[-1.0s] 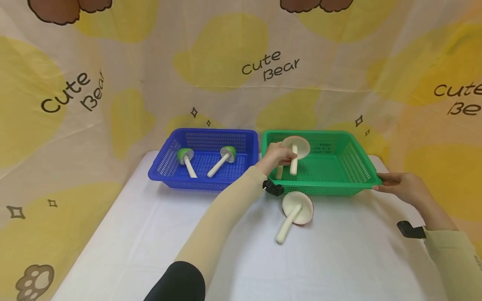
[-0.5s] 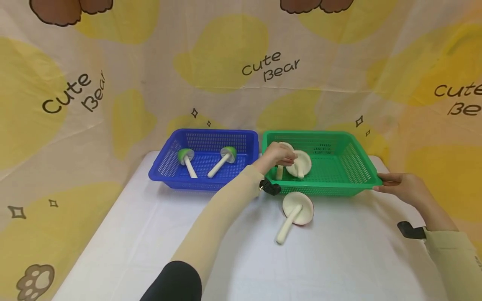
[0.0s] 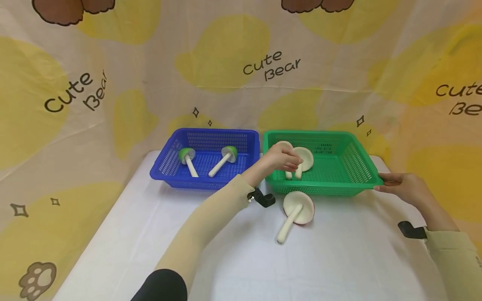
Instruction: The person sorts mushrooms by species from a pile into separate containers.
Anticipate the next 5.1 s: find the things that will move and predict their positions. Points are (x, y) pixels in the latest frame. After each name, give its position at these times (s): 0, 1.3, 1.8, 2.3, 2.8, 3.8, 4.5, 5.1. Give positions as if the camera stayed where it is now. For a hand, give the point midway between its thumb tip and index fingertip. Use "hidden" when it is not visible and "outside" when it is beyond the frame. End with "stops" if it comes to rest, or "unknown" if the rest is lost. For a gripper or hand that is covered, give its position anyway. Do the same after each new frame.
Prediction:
large red-capped mushroom: (296, 212) (296, 212) (296, 212) (297, 212) (298, 214) (315, 203) (325, 178) (325, 157)
left hand: (299, 161) (282, 218) (286, 221) (289, 221) (290, 222) (307, 213) (318, 189) (322, 167)

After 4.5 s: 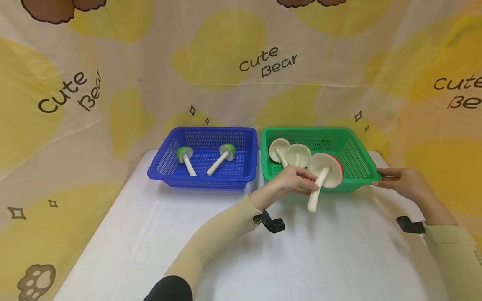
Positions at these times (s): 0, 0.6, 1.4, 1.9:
large red-capped mushroom: (323, 175) (324, 153) (316, 147) (317, 151)
left hand: (317, 185) (320, 164) (314, 155) (313, 156)

